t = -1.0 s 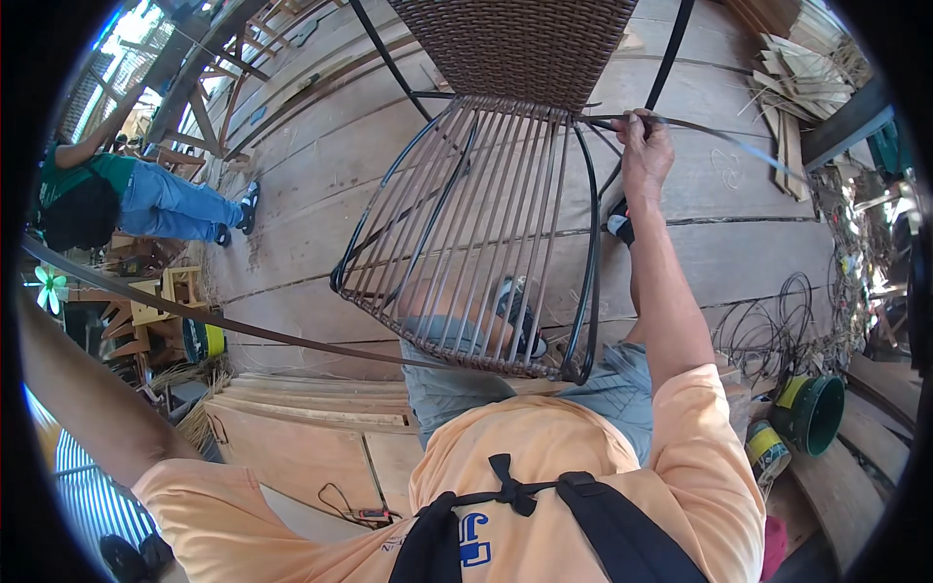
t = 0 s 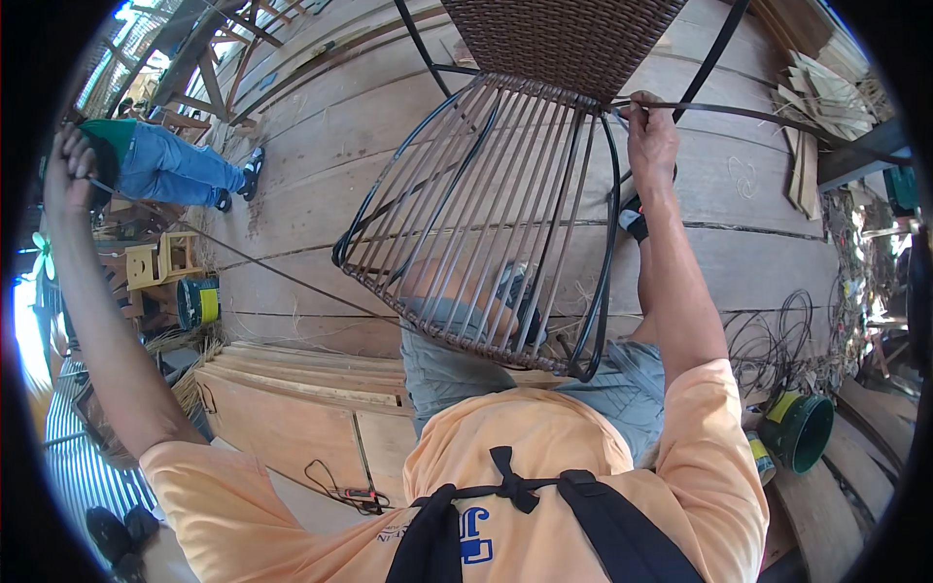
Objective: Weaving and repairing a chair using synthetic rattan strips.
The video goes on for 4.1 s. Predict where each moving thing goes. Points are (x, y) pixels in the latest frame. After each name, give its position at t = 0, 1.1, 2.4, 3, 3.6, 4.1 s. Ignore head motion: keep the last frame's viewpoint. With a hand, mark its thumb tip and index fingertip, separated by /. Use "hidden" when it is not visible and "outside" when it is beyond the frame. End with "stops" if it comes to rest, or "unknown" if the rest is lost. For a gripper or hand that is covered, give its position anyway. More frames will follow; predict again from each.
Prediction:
metal-frame chair with brown woven rattan: (525, 138) (522, 126) (527, 131) (531, 129) (527, 126) (527, 116)
long brown synthetic rattan strip: (248, 258) (581, 219) (578, 215) (590, 209) (595, 219) (586, 205)
right hand: (637, 109)/(637, 100) (638, 104)/(641, 106) (618, 110)/(625, 115) (618, 109)/(623, 110) (623, 104)/(632, 109) (618, 104)/(620, 109)

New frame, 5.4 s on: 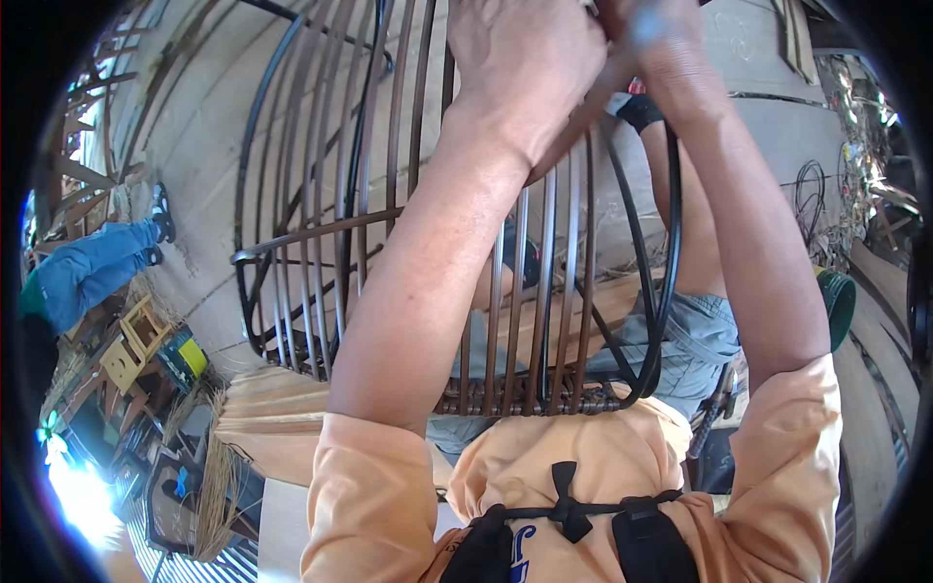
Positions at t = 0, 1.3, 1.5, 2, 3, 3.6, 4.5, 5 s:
long brown synthetic rattan strip: (561, 143) (673, 361) (566, 464) (558, 443) (522, 453) (562, 487) (557, 327) (552, 273)
metal snips with black loop handles: hidden (721, 401) (725, 406) (701, 426) (710, 460) (705, 438) (774, 420) (702, 423)
small black-handled knife: hidden (738, 411) (738, 411) (738, 411) (738, 411) (738, 411) (738, 411) (718, 368)
left hand: (576, 6)/outside (671, 374)/(666, 352) (681, 389)/(671, 372) (706, 377)/(704, 355) (683, 439)/(685, 424) (687, 446)/(692, 424) (724, 394)/(726, 367) (523, 309)/(531, 281)
right hand: outside (706, 392)/(717, 384) (707, 395)/(716, 387) (704, 408)/(704, 404) (689, 481)/(695, 416) (683, 455)/(683, 421) (774, 395)/(739, 373) (720, 377)/(729, 370)

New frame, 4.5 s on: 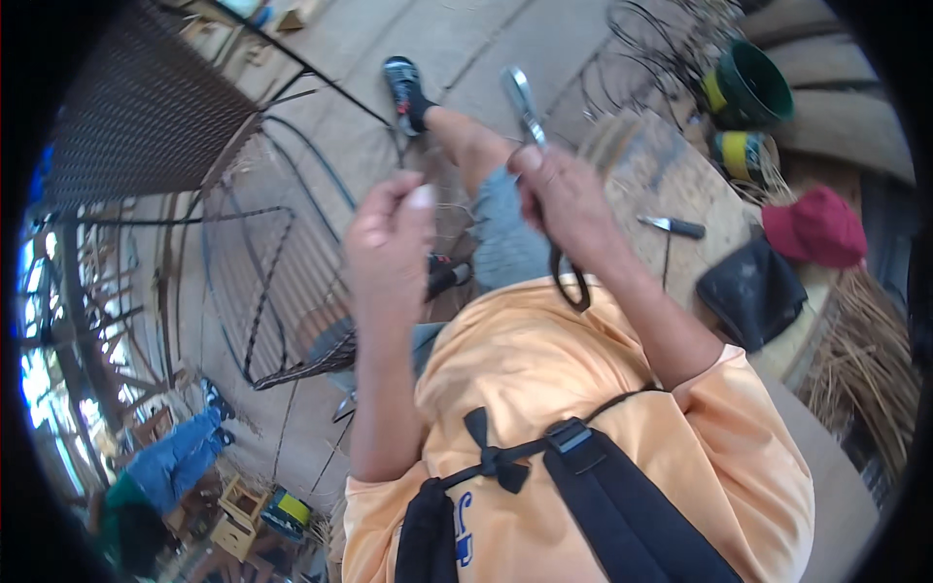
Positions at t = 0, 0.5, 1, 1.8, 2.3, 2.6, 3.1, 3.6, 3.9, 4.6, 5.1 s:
long brown synthetic rattan strip: (326, 253) (343, 238) (337, 254) (351, 256) (348, 263) (346, 259) (341, 261) (244, 155) (280, 161) (392, 102) (357, 146)
metal snips with black loop handles: (542, 160) (628, 264) (628, 264) (628, 264) (628, 264) (628, 264) (628, 264) (628, 264) hidden hidden hidden
small black-handled knife: (674, 226) (664, 223) (508, 86) (273, 93) hidden hidden hidden (234, 110) (234, 98) (236, 68) hidden
left hand: (426, 194)/(422, 181) (336, 265)/(339, 250) (339, 264)/(329, 254) (364, 264)/(339, 257) (363, 265)/(339, 262) (347, 276)/(342, 267) (341, 281)/(344, 270) (216, 128)/(223, 124) (218, 87)/(225, 82) (276, 56)/(251, 59) (255, 78)/(254, 73)
right hand: (520, 149)/(517, 177) (675, 229)/(679, 216) (533, 96)/(533, 87) (294, 90)/(293, 81) (263, 95)/(263, 95) (250, 107)/(248, 106) (256, 106)/(254, 108) (214, 63)/(229, 63) (229, 66)/(224, 55) (346, 33)/(334, 20) (307, 57)/(304, 51)

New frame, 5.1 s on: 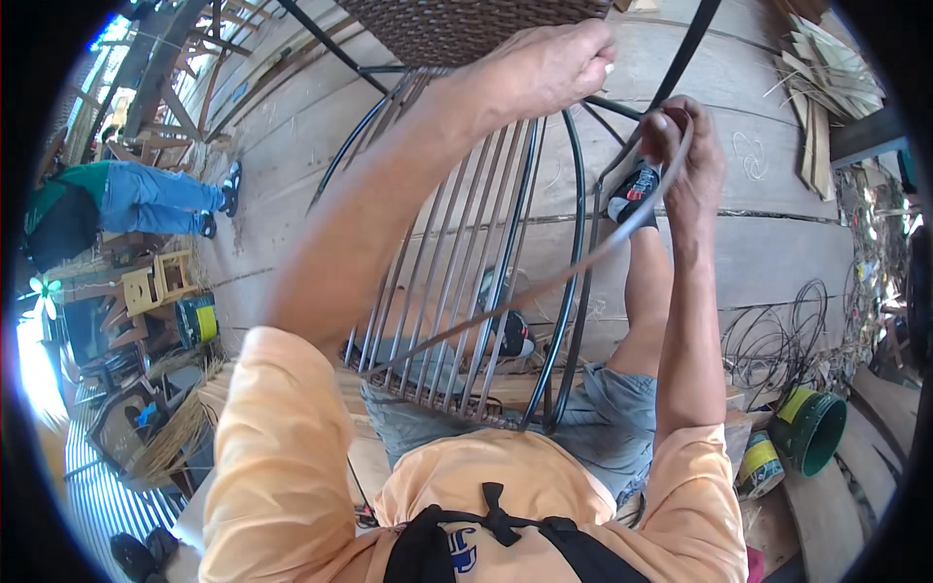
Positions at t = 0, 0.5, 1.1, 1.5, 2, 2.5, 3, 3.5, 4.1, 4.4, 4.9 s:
long brown synthetic rattan strip: (598, 255) (608, 273) (611, 280) (607, 269) (598, 269) (587, 264) (610, 257) (592, 259) (571, 250) (605, 194) (605, 194)
left hand: (602, 69)/(600, 55) (609, 69)/(607, 68) (611, 73)/(617, 66) (613, 61)/(617, 58) (607, 60)/(612, 57) (603, 54)/(610, 56) (606, 54)/(610, 57) (606, 56)/(612, 58) (633, 77)/(644, 65) outside (636, 521)/(658, 495)
right hand: (658, 117)/(660, 105) (591, 102)/(590, 88) (585, 109)/(571, 95) (592, 87)/(583, 69) (575, 108)/(564, 87) (579, 99)/(576, 91) (591, 92)/(586, 88) (580, 94)/(572, 78) (586, 91)/(581, 72) (727, 202)/(731, 175) (691, 454)/(706, 448)

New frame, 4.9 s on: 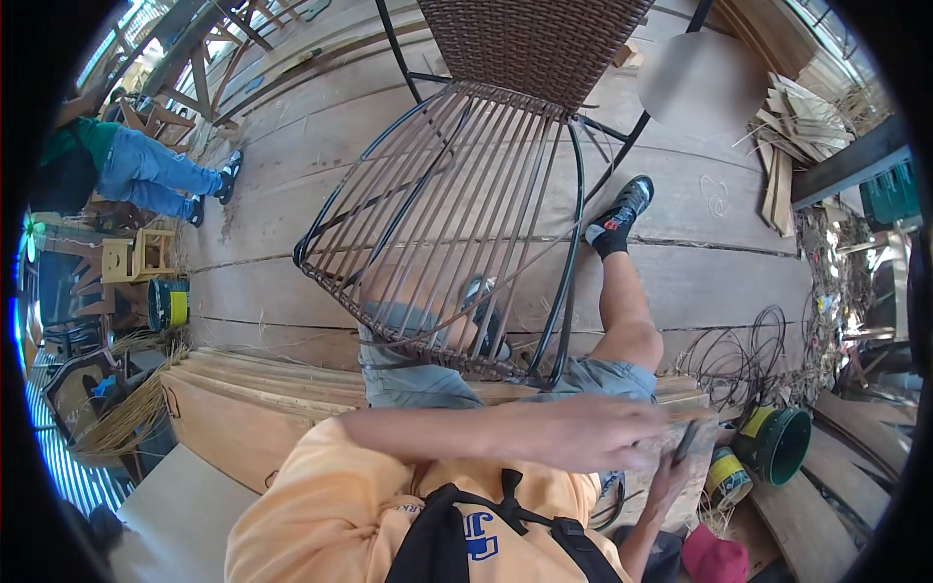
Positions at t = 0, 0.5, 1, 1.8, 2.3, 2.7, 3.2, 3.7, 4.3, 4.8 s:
long brown synthetic rattan strip: (576, 233) (571, 240) (598, 186) (577, 244) (548, 270) (527, 176) (575, 200) (531, 226) (532, 399) (515, 440)
left hand: (639, 462)/(654, 440) (488, 423)/(493, 423) (496, 413)/(496, 410) (526, 314)/(520, 305) (530, 313)/(523, 311) (520, 301)/(517, 293) (509, 343)/(504, 346) (528, 279)/(520, 257) (490, 391)/(492, 384) (494, 379)/(497, 379)
right hand: (666, 448)/(679, 445) (600, 211)/(594, 209) (626, 208)/(630, 216) (574, 141)/(569, 148) (543, 283)/(543, 279) (533, 253)/(535, 258) (570, 166)/(555, 170) (541, 260)/(539, 260) (642, 329)/(629, 323) (588, 357)/(583, 349)

